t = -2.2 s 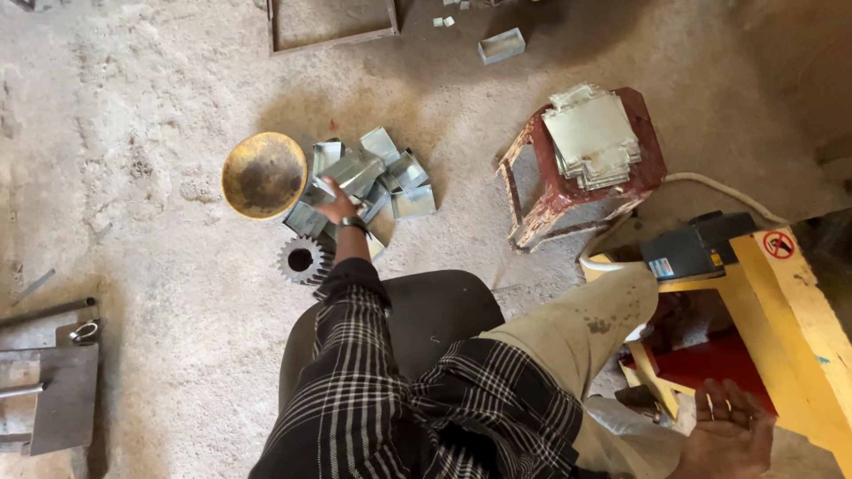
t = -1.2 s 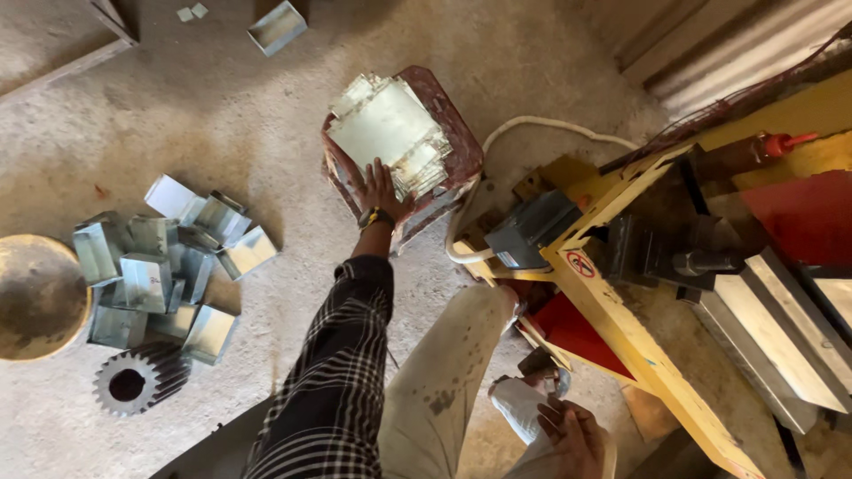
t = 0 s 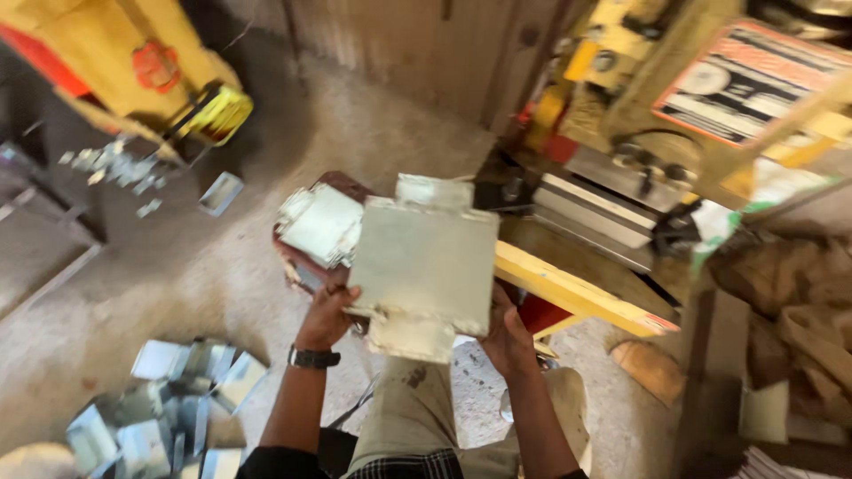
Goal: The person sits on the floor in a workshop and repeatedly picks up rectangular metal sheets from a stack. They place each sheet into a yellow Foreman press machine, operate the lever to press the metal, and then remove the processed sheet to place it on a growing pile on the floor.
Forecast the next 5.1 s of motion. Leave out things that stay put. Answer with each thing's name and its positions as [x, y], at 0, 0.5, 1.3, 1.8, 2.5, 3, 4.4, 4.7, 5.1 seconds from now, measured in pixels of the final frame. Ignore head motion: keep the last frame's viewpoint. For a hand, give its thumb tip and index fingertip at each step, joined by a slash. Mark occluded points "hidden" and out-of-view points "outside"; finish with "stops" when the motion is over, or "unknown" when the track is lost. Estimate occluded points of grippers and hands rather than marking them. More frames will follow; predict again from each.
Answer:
notched metal sheet: [423, 266] [578, 284] [597, 254] [589, 256] [634, 268] [563, 321] [586, 241] [587, 234] [624, 263]
left hand: [357, 291]/[367, 274] [504, 285]/[492, 304] [520, 252]/[516, 272] [489, 245]/[531, 263] [569, 291]/[572, 293] [494, 240]/[516, 261] [474, 230]/[528, 252] [482, 234]/[541, 249] [498, 309]/[528, 317]
right hand: [512, 314]/[479, 282] [601, 312]/[600, 293] [634, 301]/[627, 293] [669, 306]/[626, 288] [680, 316]/[638, 291] [634, 347]/[629, 349] [681, 312]/[606, 287] [683, 292]/[626, 261] [656, 312]/[651, 303]

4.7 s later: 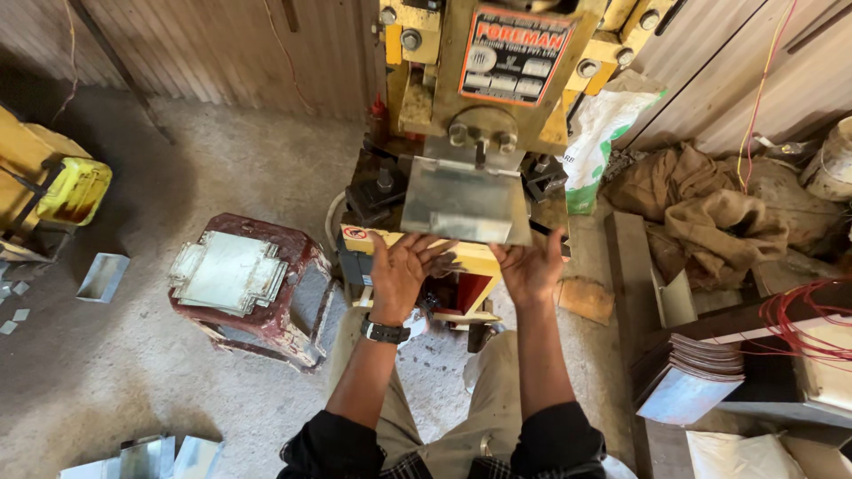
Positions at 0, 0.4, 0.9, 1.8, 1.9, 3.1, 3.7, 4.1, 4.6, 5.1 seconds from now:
notched metal sheet: [465, 202] [510, 218] [475, 206] [474, 203] [479, 190] [459, 192] [476, 187] [475, 194] [478, 185] [481, 213]
left hand: [369, 231]/[433, 228] [414, 297]/[448, 294] [430, 314]/[440, 319] [438, 316]/[451, 325] [438, 315]/[448, 321] [434, 221]/[418, 217] [419, 214]/[411, 214] [418, 217]/[411, 217] [444, 216]/[430, 179] [407, 242]/[395, 210]
right hand: [563, 229]/[512, 215] [551, 254]/[545, 247] [481, 241]/[471, 258] [477, 235]/[467, 246] [481, 235]/[470, 227] [507, 238]/[512, 221] [519, 231]/[522, 231] [519, 233]/[521, 233] [510, 228]/[523, 201] [553, 270]/[550, 253]

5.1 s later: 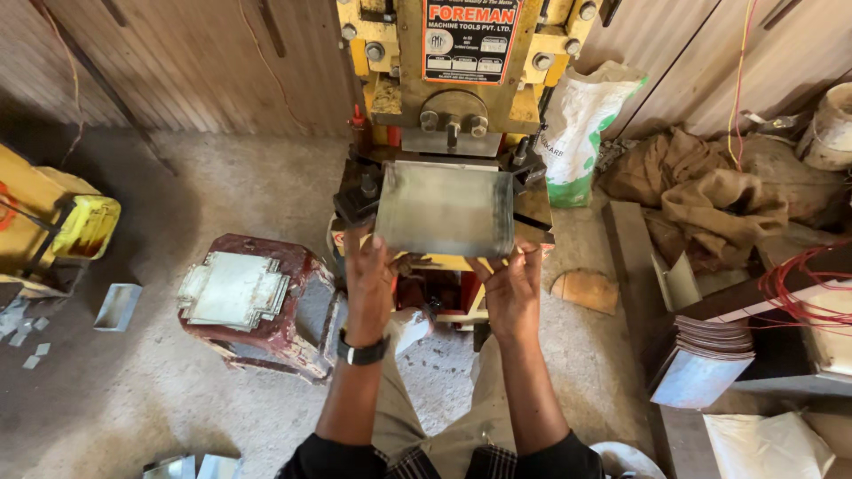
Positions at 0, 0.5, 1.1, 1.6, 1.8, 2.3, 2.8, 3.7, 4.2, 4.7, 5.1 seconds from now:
notched metal sheet: [446, 209] [417, 304] [422, 335] [362, 329] [296, 367] outside stops
notched metal sheet: [233, 289] [233, 289] [233, 289] [233, 289] [233, 289] [233, 289] [214, 303] [237, 308] [356, 299] [440, 331] [441, 331]
left hand: [377, 241]/[366, 213] [370, 298]/[367, 268] [350, 337]/[349, 314] [305, 379]/[293, 356] [253, 424]/[257, 426] outside [247, 319]/[225, 357] [232, 361]/[228, 355] [353, 373]/[344, 384] [472, 451]/[491, 427] [419, 430]/[448, 387]
right hand: [516, 257]/[513, 242] [478, 322]/[500, 303] [477, 321]/[483, 310] [397, 352]/[403, 290] [387, 327]/[385, 292] [401, 324]/[399, 299] [459, 333]/[452, 326] [416, 327]/[410, 325] [418, 321]/[415, 295] [446, 359]/[431, 336] [443, 348]/[433, 320]

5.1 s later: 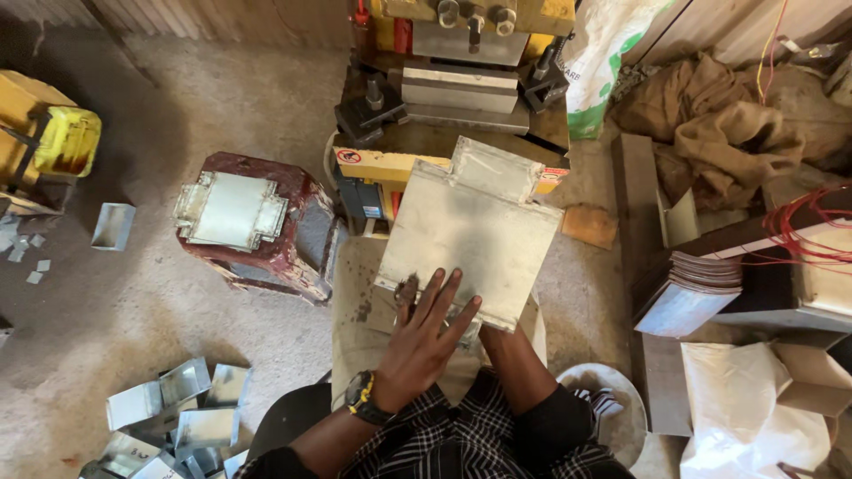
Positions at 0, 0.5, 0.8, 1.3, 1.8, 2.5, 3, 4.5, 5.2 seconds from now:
notched metal sheet: [470, 239] [458, 202] [463, 157] [455, 134] [452, 130] [455, 116] [490, 235] [454, 126] [456, 111]
left hand: [445, 337]/[479, 295] [410, 248]/[422, 233] [427, 206]/[442, 192] [417, 201]/[419, 189] [394, 191]/[412, 180] [459, 158]/[463, 163] [427, 170]/[439, 174] [358, 144]/[409, 143] [377, 145]/[427, 153]
right hand: [468, 260]/[457, 233] [517, 233]/[532, 216] [510, 206]/[498, 196] [509, 173]/[497, 169] [536, 163]/[502, 159] [545, 156]/[495, 156] [556, 196]/[531, 188] [555, 149]/[490, 140] [517, 138]/[500, 133]

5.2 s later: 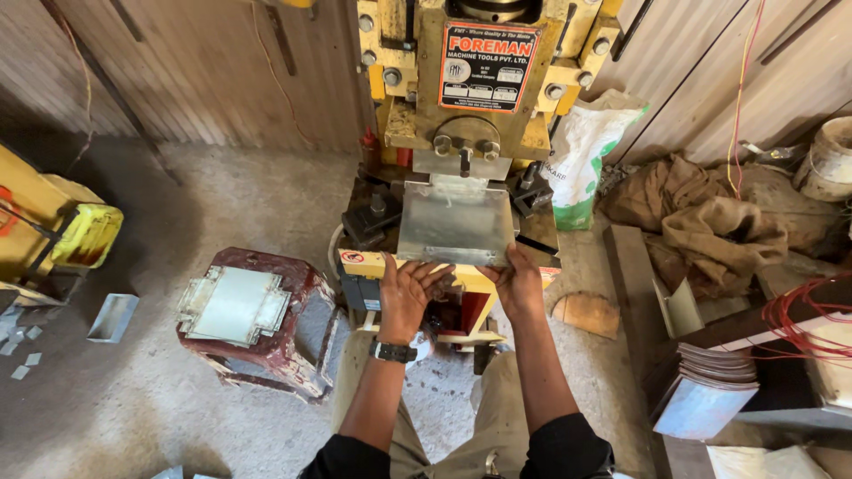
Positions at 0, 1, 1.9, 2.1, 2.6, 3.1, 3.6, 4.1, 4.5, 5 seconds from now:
left hand: [383, 254]/[430, 259] [417, 327]/[442, 333] [410, 324]/[436, 328] [411, 322]/[439, 325] [382, 243]/[430, 240] [427, 226]/[435, 233] [411, 236]/[404, 223] [407, 235]/[399, 234] [410, 233]/[400, 233] [423, 220]/[421, 209]
right hand: [513, 244]/[497, 240] [448, 257]/[443, 257] [462, 256]/[459, 266] [468, 251]/[460, 246] [486, 245]/[492, 259] [535, 246]/[496, 239] [501, 247]/[503, 233] [500, 246]/[507, 246] [504, 243]/[509, 243] [493, 242]/[512, 215]

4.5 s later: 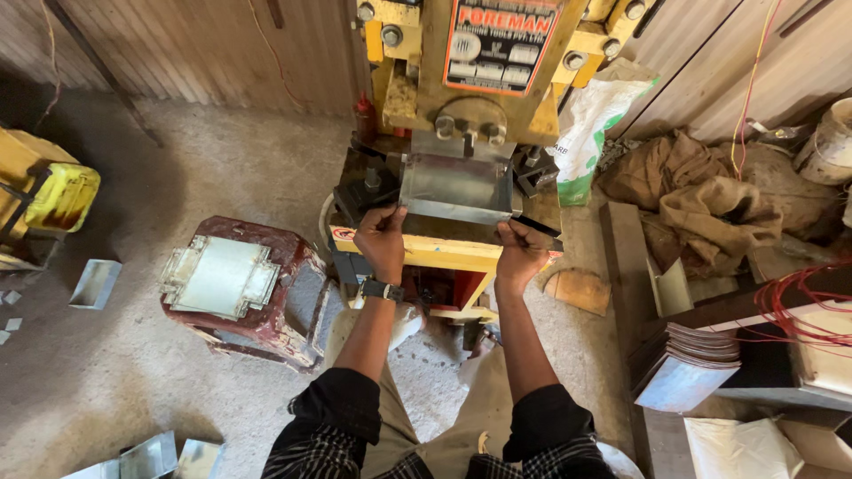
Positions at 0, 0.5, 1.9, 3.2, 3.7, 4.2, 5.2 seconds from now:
notched metal sheet: [457, 188] [458, 182] outside outside outside outside hidden
notched metal sheet: [220, 274] [220, 274] [220, 274] [221, 293] [220, 292] [344, 310] [465, 281]
left hand: [404, 209]/[394, 209] [419, 197]/[417, 184] outside [226, 324]/[235, 331] [195, 320]/[169, 328] [268, 412]/[263, 412] [406, 343]/[410, 347]
right hand: [502, 223]/[507, 223] [490, 221]/[511, 193] [318, 379]/[312, 371] [466, 333]/[459, 331] [440, 324]/[429, 321] [404, 358]/[394, 347] [509, 345]/[509, 326]

